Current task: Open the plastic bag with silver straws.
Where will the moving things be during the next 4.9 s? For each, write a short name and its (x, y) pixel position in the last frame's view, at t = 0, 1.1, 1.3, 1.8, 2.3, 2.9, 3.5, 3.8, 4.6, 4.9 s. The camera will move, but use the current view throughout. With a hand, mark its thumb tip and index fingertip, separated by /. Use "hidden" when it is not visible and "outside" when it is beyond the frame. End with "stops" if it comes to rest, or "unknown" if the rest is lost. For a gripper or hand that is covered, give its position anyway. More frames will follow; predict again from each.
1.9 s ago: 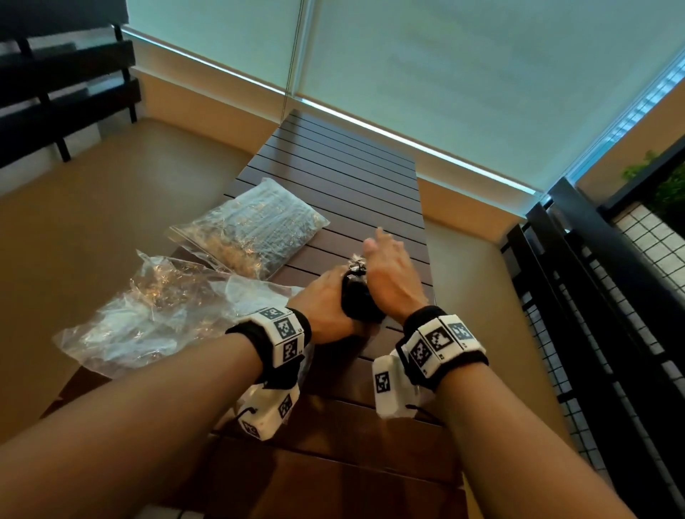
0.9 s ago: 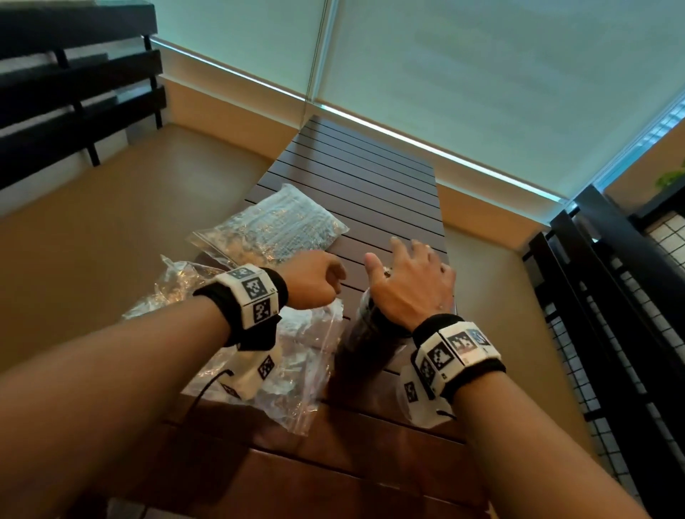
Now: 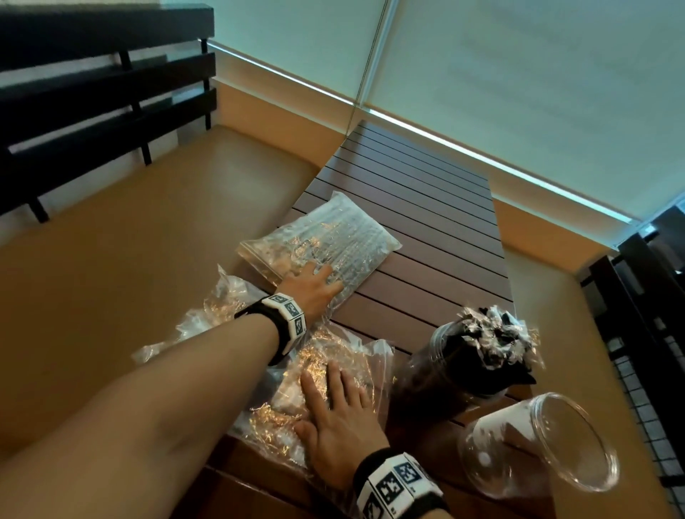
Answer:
clear zip bag of wrapped straws: (324, 246) (341, 306) (377, 438) (372, 498) (390, 496) (378, 483) (391, 473) (397, 465) (386, 403) (401, 404)
transparent cup full of black straws: (455, 369) (455, 369) (455, 369) (455, 369) (455, 369) (455, 369) (455, 369) (455, 369) (515, 422) (550, 437)
left hand: (312, 303)/(332, 282) (372, 123)/(352, 135) (352, 182)/(337, 208) (395, 284)/(343, 300) (420, 304)/(382, 326) (377, 308)/(365, 335) (396, 326)/(354, 295) (336, 322)/(322, 316) (353, 289)/(361, 290) (362, 294)/(378, 288)
right hand: (298, 417)/(304, 368) (394, 234)/(388, 239) (392, 281)/(399, 289) (370, 348)/(367, 367) (401, 326)/(382, 329) (389, 326)/(391, 347) (424, 322)/(439, 351) (491, 337)/(490, 331) (468, 402)/(499, 331) (464, 360)/(523, 308)

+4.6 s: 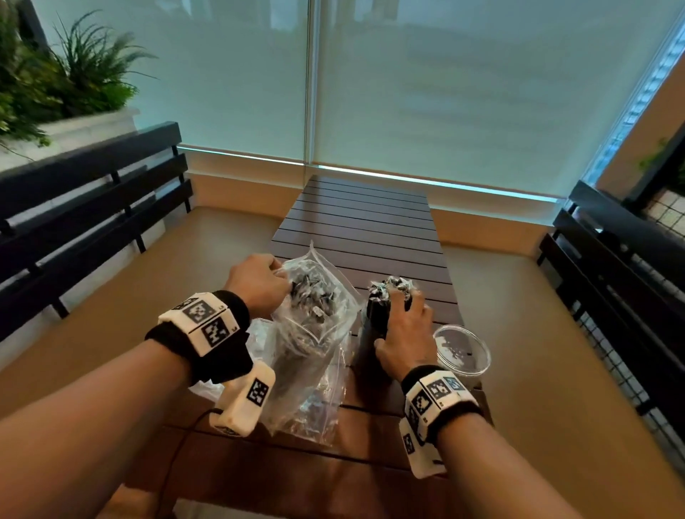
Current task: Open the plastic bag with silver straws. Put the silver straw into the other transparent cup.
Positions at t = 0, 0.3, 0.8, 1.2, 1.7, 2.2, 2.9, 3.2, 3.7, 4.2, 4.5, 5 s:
clear zip bag of wrapped straws: (307, 334) (319, 333) (304, 336) (297, 333) (290, 358) (276, 357) (275, 353) (272, 356) (255, 360) (276, 333) (278, 261) (281, 330)
transparent cup full of black straws: (380, 326) (380, 318) (359, 281) stops
second transparent cup: (458, 355) (458, 355) (406, 384) (361, 353) (332, 370) stops
bunch of wrapped silver straws: hidden hidden hidden hidden hidden hidden (291, 296) (269, 284) (286, 265) (358, 185) (425, 155) (380, 255)
left hand: (281, 279)/(287, 280) (288, 282)/(298, 277) (282, 278)/(289, 275) (276, 282)/(285, 278) (282, 286)/(292, 282) (267, 299)/(279, 276) (287, 324)/(290, 277) (284, 301)/(283, 298) (297, 313)/(293, 293) (282, 306)/(279, 268) (276, 243)/(287, 209) (299, 330)/(314, 328)
right hand: (383, 341)/(390, 290) (374, 314)/(401, 272) (394, 378)/(393, 375) (358, 348)/(361, 349) (301, 285)/(292, 291) (298, 312)/(304, 310) (287, 286)/(297, 288) (254, 289)/(269, 283) (268, 221)/(273, 254) (408, 67)/(391, 132) (507, 33)/(473, 100) (423, 173)/(410, 213)

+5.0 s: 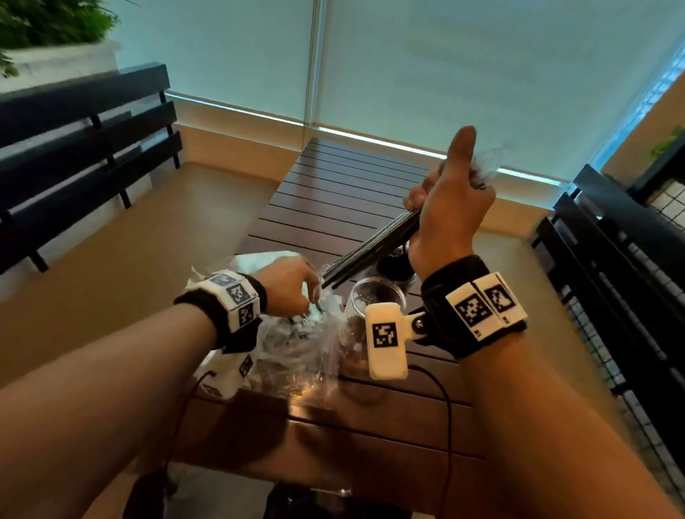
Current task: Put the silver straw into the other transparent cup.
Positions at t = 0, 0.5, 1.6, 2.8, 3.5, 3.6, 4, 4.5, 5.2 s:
clear zip bag of wrapped straws: (287, 300) (283, 278) (283, 278) (283, 278) (283, 278) (283, 278) (283, 278) (261, 288) (253, 284)
second transparent cup: (367, 316) (367, 316) (367, 316) (367, 316) (362, 332) (362, 330) (365, 317) stops
bunch of wrapped silver straws: (405, 225) (360, 197) (327, 223) (372, 265) (364, 309) (364, 307) (363, 288) (368, 296) (368, 296)
left hand: (303, 300)/(318, 299) (361, 235)/(327, 247) (253, 134)/(283, 169) (411, 224)/(387, 252) (383, 265)/(373, 272) (387, 264)/(376, 265) (320, 243)/(312, 256) (261, 318)/(272, 308) (267, 308)/(288, 295)
right hand: (463, 132)/(445, 178) (385, 118)/(358, 155) (394, 216)/(399, 255) (360, 282)/(369, 258) (366, 301)/(368, 304) (364, 297)/(366, 301) (337, 276)/(368, 241) (295, 351)/(298, 359) (269, 321)/(273, 315)

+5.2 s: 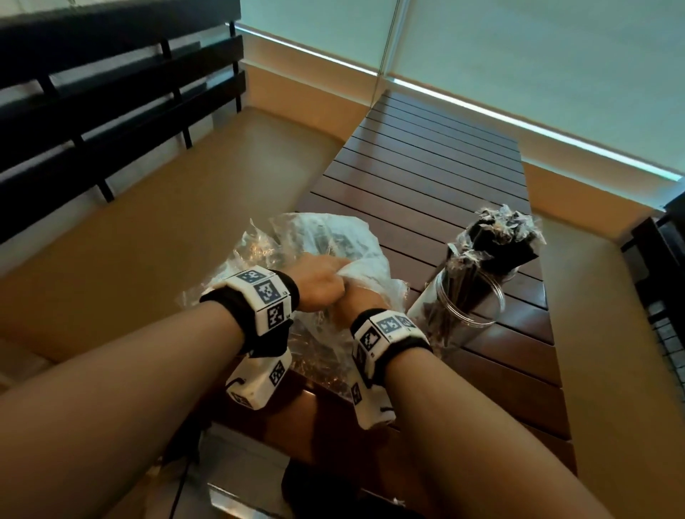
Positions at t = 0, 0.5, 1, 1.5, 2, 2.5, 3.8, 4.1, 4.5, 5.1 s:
clear zip bag of wrapped straws: (337, 255) (340, 252) (354, 264) (361, 267) (366, 273) (407, 319) stops
second transparent cup: (455, 310) (455, 310) (455, 310) (455, 310) (455, 310) (455, 310) (455, 310) (455, 310) (455, 310) (484, 335)
bunch of wrapped silver straws: hidden hidden hidden (387, 287) (483, 256) (444, 138) (633, 91) outside (509, 266) (489, 282)
left hand: (336, 281)/(358, 269) (344, 275)/(363, 256) (365, 285)/(378, 276) (359, 274)/(364, 276) (374, 288)/(358, 284) (515, 81)/(485, 126) (630, 109)/(629, 120) (531, 205)/(564, 128) (453, 306)/(449, 268) (472, 304)/(454, 268)
right hand: (333, 294)/(335, 287) (343, 297)/(344, 286) (361, 308)/(360, 306) (395, 297)/(404, 301) (534, 284)/(537, 313) (425, 232)/(441, 234) (624, 67)/(634, 45) outside (522, 216)/(517, 213) (499, 243)/(498, 228)

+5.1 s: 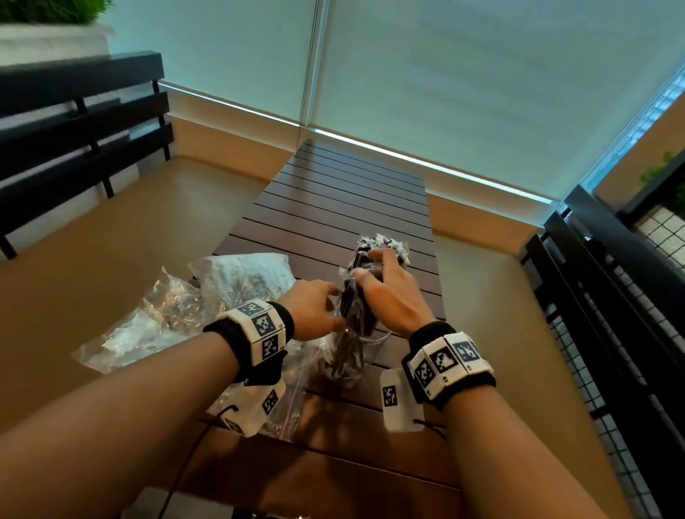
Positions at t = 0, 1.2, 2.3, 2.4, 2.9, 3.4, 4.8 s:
clear zip bag of wrapped straws: (246, 284) (239, 292) (234, 301) (233, 301) (231, 298) (234, 299) (227, 308)
bunch of wrapped silver straws: hidden hidden hidden hidden (276, 327) (282, 345) (308, 260)
left hand: (351, 321)/(341, 292) (250, 313)/(260, 297) (251, 314)/(265, 297) (253, 311)/(265, 296) (240, 292)/(255, 287) (265, 312)/(263, 322) (251, 182)/(272, 205)
right hand: (359, 267)/(362, 255) (244, 343)/(241, 326) (251, 339)/(255, 317) (252, 341)/(256, 317) (303, 343)/(309, 353) (277, 371)/(299, 353) (322, 302)/(338, 309)

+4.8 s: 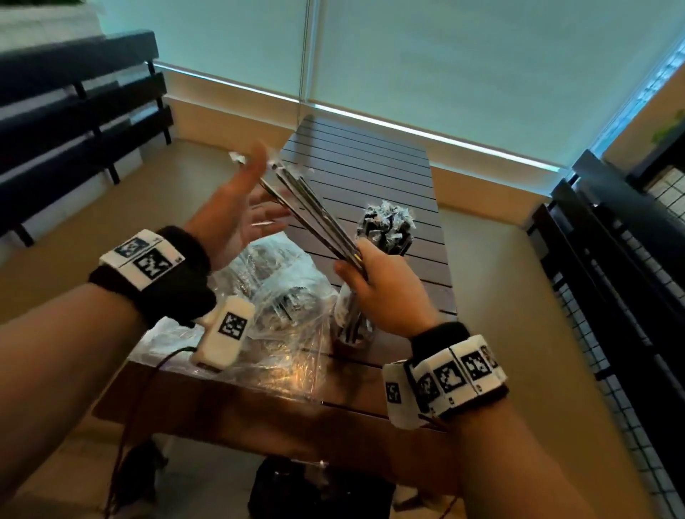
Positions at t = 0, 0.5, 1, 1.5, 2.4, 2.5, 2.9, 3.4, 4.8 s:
clear zip bag of wrapped straws: (276, 280) (276, 280) (276, 280) (276, 280) (276, 280) (276, 280) (276, 280) (276, 280) (240, 260)
second transparent cup: (353, 319) (353, 319) (353, 319) (353, 319) (353, 319) (353, 319) (368, 310) (358, 308) (358, 308)
bunch of wrapped silver straws: (319, 223) (299, 165) (320, 211) (338, 206) (391, 244) (405, 229) (459, 231) (394, 255) hidden
left hand: (261, 146)/(280, 172) (340, 83)/(316, 137) (346, 223)/(316, 237) (367, 213)/(347, 235) (444, 183)/(441, 175) (490, 195)/(476, 144) (362, 270)/(368, 229) (419, 221)/(438, 173) (260, 314)/(262, 272)
right hand: (334, 261)/(349, 268) (289, 276)/(312, 290) (421, 166)/(401, 158) (381, 162)/(361, 140) (362, 257)/(367, 278) (373, 241)/(375, 268) (435, 205)/(426, 241) (380, 254)/(376, 274) (276, 313)/(271, 303)

